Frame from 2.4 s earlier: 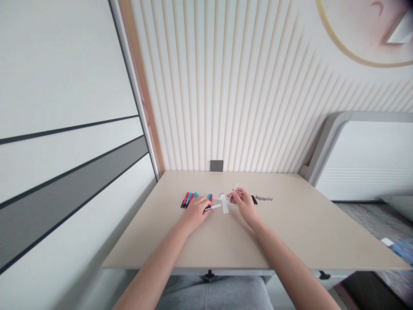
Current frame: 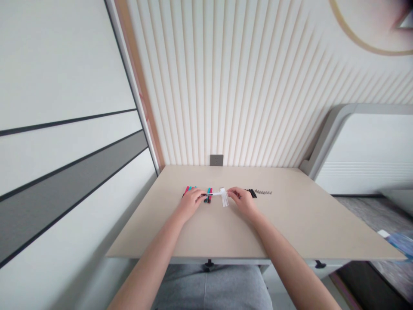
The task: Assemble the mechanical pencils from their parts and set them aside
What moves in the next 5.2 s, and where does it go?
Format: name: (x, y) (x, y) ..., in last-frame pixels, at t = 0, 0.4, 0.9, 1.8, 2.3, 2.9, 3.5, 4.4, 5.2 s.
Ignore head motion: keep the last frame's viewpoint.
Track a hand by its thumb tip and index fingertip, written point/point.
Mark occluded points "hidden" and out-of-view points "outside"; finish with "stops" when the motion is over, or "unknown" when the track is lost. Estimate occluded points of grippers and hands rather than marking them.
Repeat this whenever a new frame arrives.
right hand: (229, 193)/(227, 194) (230, 193)/(229, 200) (241, 193)/(239, 195) (239, 190)/(238, 186) (240, 191)/(239, 188) (241, 196)/(236, 193) (237, 196)/(235, 197) (238, 194)/(237, 198) (236, 190)/(233, 190)

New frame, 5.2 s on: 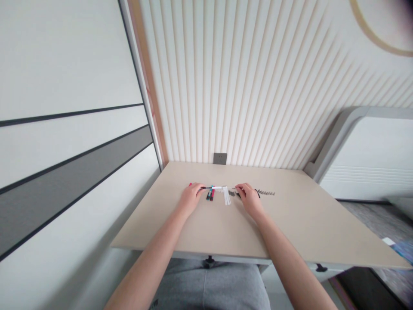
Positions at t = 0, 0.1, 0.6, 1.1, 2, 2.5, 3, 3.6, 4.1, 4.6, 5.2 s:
black pencil grip: hidden hidden hidden hidden hidden (241, 191) (240, 187) (241, 184) (239, 186) (235, 186) (231, 192)
right hand: (239, 188)/(235, 189) (239, 189)/(235, 189) (239, 188)/(235, 189) (238, 189)/(234, 190) (236, 190)/(233, 191) (243, 189)/(241, 190) (240, 190)/(237, 189) (242, 183)/(242, 181) (241, 186)/(243, 184) (239, 186)/(240, 186) (235, 187)/(232, 197)

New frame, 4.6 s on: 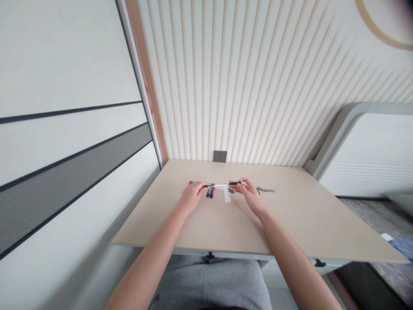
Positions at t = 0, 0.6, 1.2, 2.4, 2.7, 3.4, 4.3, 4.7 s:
small metal pencil tip: hidden hidden hidden hidden hidden (245, 183) (237, 186) (236, 187)
right hand: (238, 184)/(239, 183) (235, 185)/(232, 195) (234, 187)/(230, 188) (235, 186)/(233, 194) (256, 185)/(256, 181) (246, 183)/(244, 183) (237, 187)/(236, 186) (238, 187)/(237, 186)

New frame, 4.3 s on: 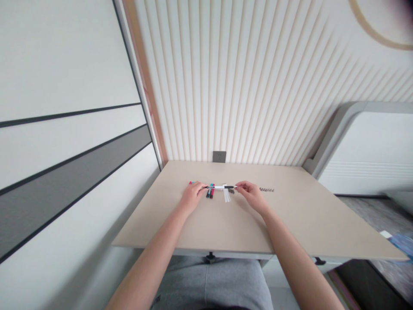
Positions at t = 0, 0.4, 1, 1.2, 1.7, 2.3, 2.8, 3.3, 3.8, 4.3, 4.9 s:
white pencil barrel with black clip: (216, 187) (216, 187) (216, 189) (216, 189) (217, 189) (217, 189) (217, 188) (217, 189) (213, 186) (221, 196) (223, 196)
black pencil grip: (229, 187) (229, 186) (228, 190) (228, 189) (230, 189) (230, 190) (230, 189) (228, 193) (218, 199) (221, 214) (223, 213)
small metal pencil tip: (236, 186) (236, 187) (233, 190) (233, 190) (235, 190) (236, 190) (235, 190) (231, 199) (226, 209) (221, 220) (223, 220)
left hand: (206, 189)/(208, 188) (206, 189)/(208, 188) (206, 189)/(209, 188) (206, 189)/(209, 187) (208, 190)/(210, 189) (207, 190)/(210, 188) (207, 189)/(210, 188) (206, 188)/(208, 185) (216, 191)/(209, 175) (222, 201)/(221, 182) (222, 200)/(220, 180)
right hand: (237, 187)/(236, 186) (238, 187)/(236, 186) (233, 192)/(232, 191) (233, 191)/(233, 192) (235, 188)/(235, 195) (238, 186)/(234, 196) (236, 187)/(235, 197) (232, 191)/(235, 202) (220, 201)/(220, 203) (221, 206)/(224, 182) (222, 204)/(222, 185)

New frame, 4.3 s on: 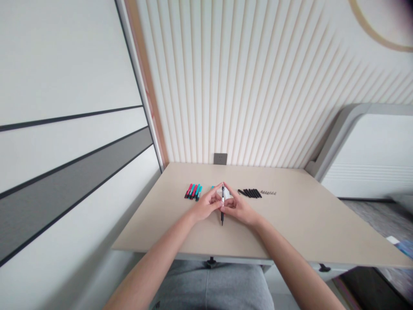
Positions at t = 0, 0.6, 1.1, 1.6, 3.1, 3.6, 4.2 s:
white pencil barrel with black clip: (223, 199) (224, 199) (228, 196) (228, 195) (297, 177) (295, 171) (295, 172)
left hand: (223, 204)/(222, 184) (224, 203)/(221, 183) (218, 194)/(218, 184) (219, 197)/(222, 190) (222, 202)/(224, 207) stops
right hand: (223, 209)/(225, 184) (223, 208)/(224, 187) (226, 204)/(228, 184) (227, 202)/(229, 182) (302, 185)/(303, 185) (299, 177)/(300, 178) (292, 175)/(293, 172)

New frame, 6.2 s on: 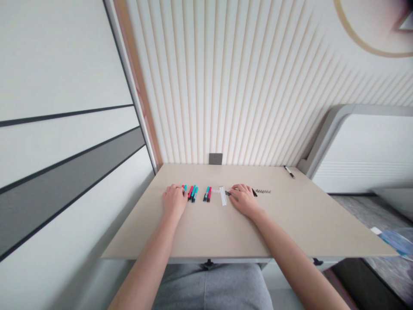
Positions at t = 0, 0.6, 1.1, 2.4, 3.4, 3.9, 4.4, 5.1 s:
turquoise pencil barrel with black clip: (185, 190) (185, 190) (186, 192) (212, 197) (207, 194) (213, 196) stops
left hand: (186, 192)/(185, 192) (186, 193)/(184, 194) (184, 192)/(184, 194) (208, 198)/(210, 194) (207, 196)/(209, 193) (209, 199)/(211, 197) stops
right hand: (232, 196)/(229, 193) (232, 195)/(229, 192) (222, 192)/(219, 189) (221, 199)/(216, 197) (225, 195)/(221, 193) (224, 196)/(222, 195) (223, 197)/(220, 196) (221, 199)/(219, 196)

